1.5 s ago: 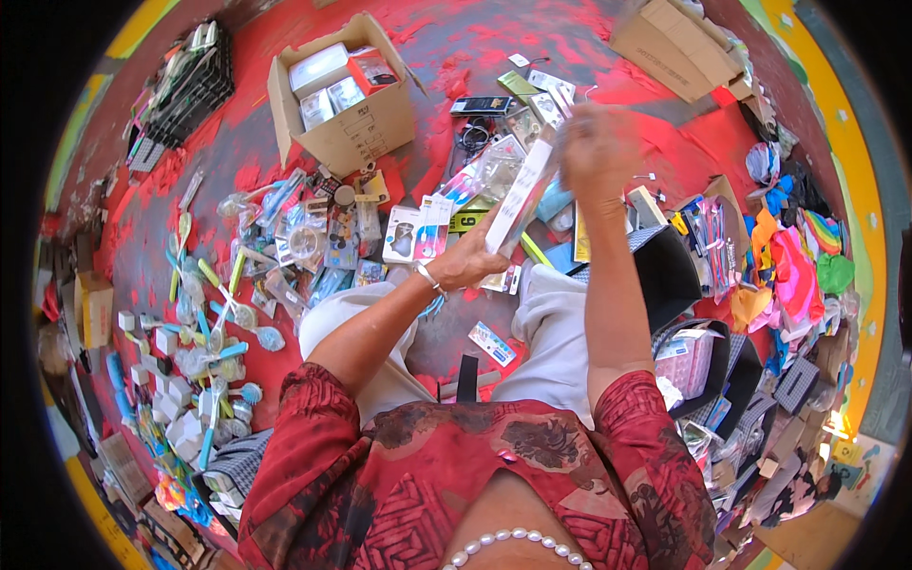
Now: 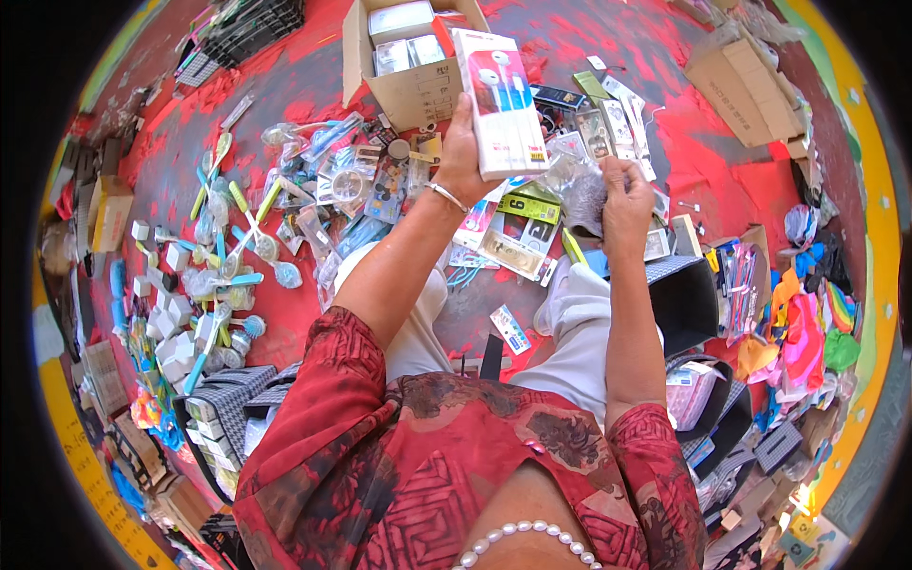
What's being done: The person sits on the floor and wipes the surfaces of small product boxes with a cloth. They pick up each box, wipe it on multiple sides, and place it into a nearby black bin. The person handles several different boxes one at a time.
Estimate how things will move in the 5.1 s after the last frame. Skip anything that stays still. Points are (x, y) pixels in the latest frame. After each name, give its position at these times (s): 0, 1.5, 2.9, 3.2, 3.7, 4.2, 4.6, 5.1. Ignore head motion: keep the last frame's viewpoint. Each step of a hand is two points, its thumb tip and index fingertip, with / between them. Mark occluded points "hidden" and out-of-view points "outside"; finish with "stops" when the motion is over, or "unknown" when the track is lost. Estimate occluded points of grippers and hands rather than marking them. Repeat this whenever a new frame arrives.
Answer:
white and pink earphone box: (500, 103) (542, 125) (553, 177) (525, 122) (537, 132) (560, 148) (551, 195) (526, 142)
gray cloth: (586, 199) (523, 215) (569, 135) (514, 214) (564, 240) (559, 237) (609, 153) (518, 256)
left hand: (462, 95)/(515, 94) (524, 130)/(549, 154) (528, 147)/(565, 156) (514, 127)/(550, 123) (525, 139)/(542, 131) (558, 157)/(556, 130) (571, 179)/(574, 162) (506, 118)/(537, 133)
right hand: (590, 164)/(587, 170) (521, 197)/(537, 195) (571, 144)/(581, 138) (519, 221)/(525, 218) (547, 197)/(547, 189) (543, 195)/(547, 187) (613, 129)/(624, 135) (504, 234)/(519, 227)

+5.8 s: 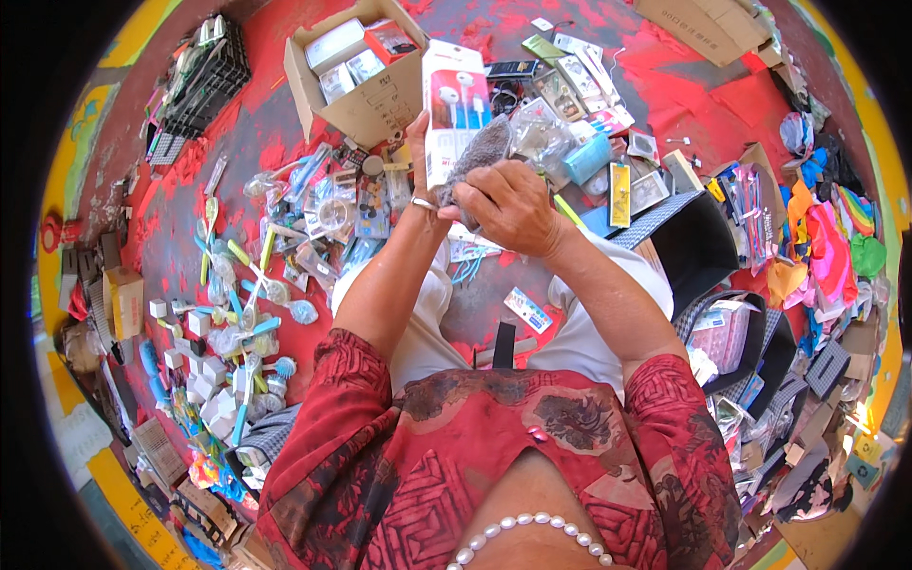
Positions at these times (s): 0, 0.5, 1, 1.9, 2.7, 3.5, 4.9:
white and pink earphone box: (457, 117) (498, 131) (673, 120) (648, 256) (658, 263) stops
white and pink earphone box: (463, 207) (463, 207) (463, 207) (463, 207) (463, 207) (466, 203) (531, 110)
gray cloth: (479, 160) (559, 169) (670, 166) (647, 276) (700, 232) (482, 230) (541, 162)
left hand: (418, 108)/(457, 93) (431, 124)/(505, 133) (445, 111)/(479, 122) (474, 174)/(483, 182) (437, 143)/(445, 143) (418, 148)/(420, 139) (499, 129)/(503, 129)
right hand: (449, 211)/(466, 193) (541, 116)/(529, 123) (671, 128)/(665, 117) (650, 252)/(653, 255) (701, 201)/(700, 204) (474, 210)/(487, 207) (540, 116)/(541, 130)

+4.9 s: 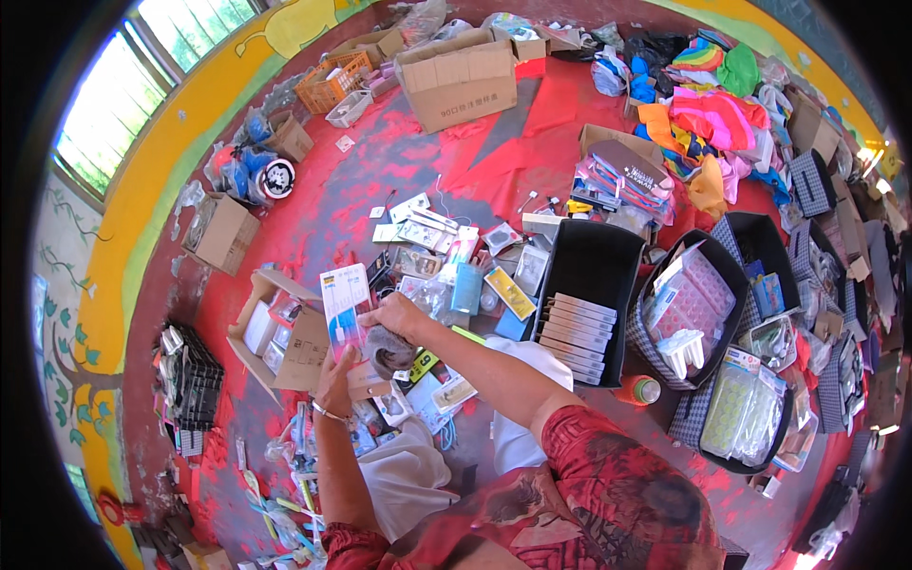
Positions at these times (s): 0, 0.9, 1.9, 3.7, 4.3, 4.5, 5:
white and pink earphone box: (351, 325) (342, 334) (352, 340) (376, 347) (360, 344) (342, 337) (337, 341)
gray cloth: (388, 346) (404, 329) (379, 278) (427, 252) (408, 277) (417, 289) (401, 340)
left hand: (348, 348)/(357, 343) (340, 345)/(365, 330) (380, 369)/(388, 343) (371, 363)/(373, 333) (356, 354)/(354, 332) (342, 346)/(337, 330) (342, 345)/(330, 331)
right hand: (360, 322)/(374, 326) (368, 302)/(369, 305) (367, 273)/(366, 260) (411, 231)/(415, 225) (399, 247)/(397, 249) (391, 260)/(402, 272) (366, 338)/(375, 336)

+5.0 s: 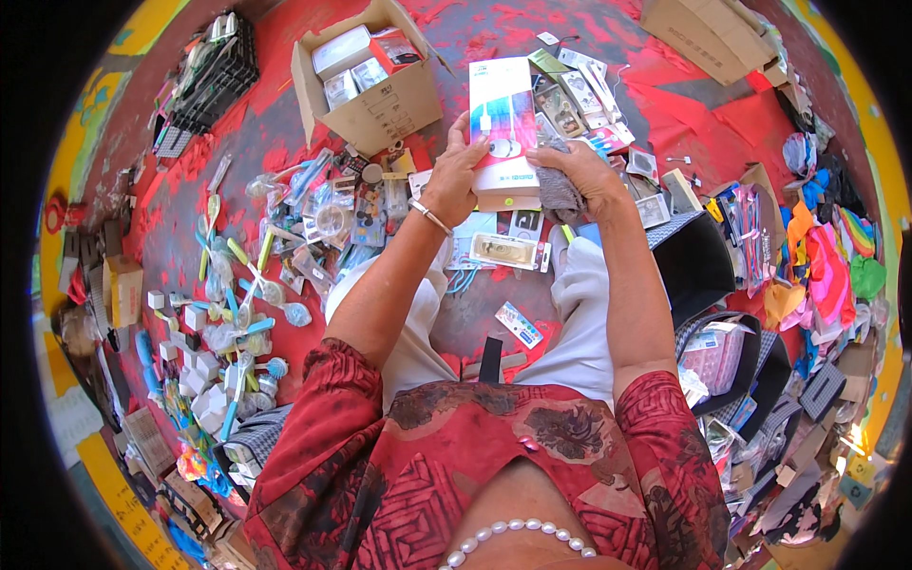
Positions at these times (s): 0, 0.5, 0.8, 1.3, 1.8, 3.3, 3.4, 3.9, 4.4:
white and pink earphone box: (503, 131) (480, 147) (455, 140) (449, 126) (473, 156) (492, 102) (490, 104) (492, 110) (500, 110)
gray cloth: (561, 188) (554, 207) (553, 178) (508, 166) (562, 153) (577, 160) (576, 160) (566, 178) (571, 170)
left hand: (487, 135)/(474, 108) (430, 109)/(500, 111) (422, 109)/(461, 113) (471, 118)/(435, 120) (470, 121)/(489, 141) (416, 101)/(443, 76) (416, 103)/(440, 76) (438, 103)/(455, 81) (427, 102)/(443, 74)
right hand: (529, 153)/(528, 157) (525, 158)/(510, 163) (557, 120)/(538, 141) (500, 170)/(509, 149) (566, 134)/(573, 128) (575, 129)/(590, 115) (572, 129)/(587, 113) (551, 148)/(556, 131) (561, 141)/(566, 127)

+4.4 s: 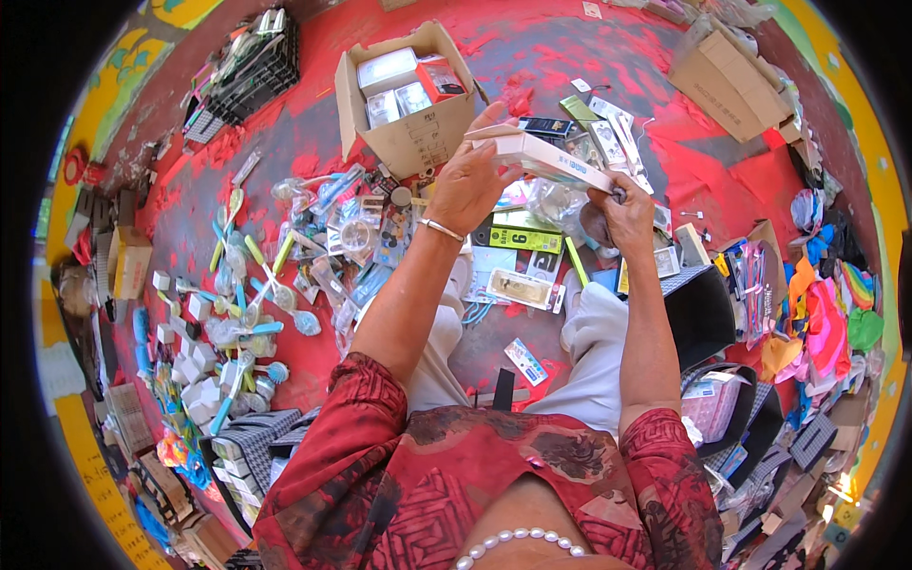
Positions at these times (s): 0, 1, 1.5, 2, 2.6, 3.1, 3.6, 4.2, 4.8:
white and pink earphone box: (546, 157) (554, 158) (560, 156) (538, 158) (542, 205) (576, 205) (566, 196) (531, 183) (543, 169)
gray cloth: (600, 219) (607, 208) (610, 206) (582, 206) (575, 178) (655, 197) (659, 201) (638, 191) (621, 197)
left hand: (486, 139)/(500, 114) (474, 131)/(497, 116) (476, 132)/(496, 114) (474, 144)/(490, 141) (553, 226)/(558, 210) (532, 200)/(533, 174) (521, 179)/(520, 141) (477, 167)/(488, 166) (481, 167)/(495, 169)
right hand: (595, 192)/(600, 178) (615, 187)/(629, 161) (619, 187)/(633, 161) (591, 195)/(601, 167) (560, 178)/(567, 168) (656, 179)/(654, 187) (692, 185)/(678, 188) (642, 168)/(635, 184) (592, 193)/(597, 189)

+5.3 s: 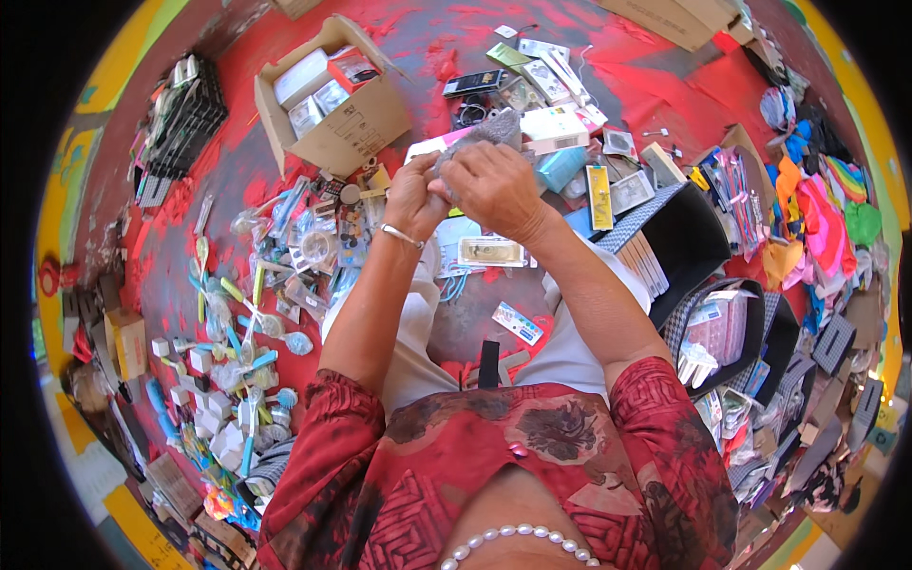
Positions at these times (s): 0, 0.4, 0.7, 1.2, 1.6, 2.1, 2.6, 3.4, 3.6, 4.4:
white and pink earphone box: (456, 145) (472, 131) (477, 144) (500, 164) (465, 163) (696, 147) (661, 237) (645, 251) (649, 252) hidden
gray cloth: (484, 142) (606, 114) (526, 128) (548, 117) (528, 181) (694, 198) (687, 281) (651, 293) (658, 291) (537, 173)
left hand: (432, 149)/(450, 145) (432, 141)/(410, 103) (454, 151)/(423, 100) (472, 177)/(461, 143) (441, 172)/(430, 143) (492, 173)/(478, 137) (458, 189)/(454, 178) (461, 191)/(446, 176) (457, 190)/(443, 173) (398, 178)/(389, 158)
right hand: (448, 174)/(459, 166) (621, 86)/(628, 98) (531, 118)/(543, 114) (545, 115)/(558, 116) (505, 167)/(507, 139) (692, 172)/(702, 174) (670, 249)/(670, 251) (661, 264)/(658, 266) (670, 260)/(665, 263) (531, 156)/(518, 145)

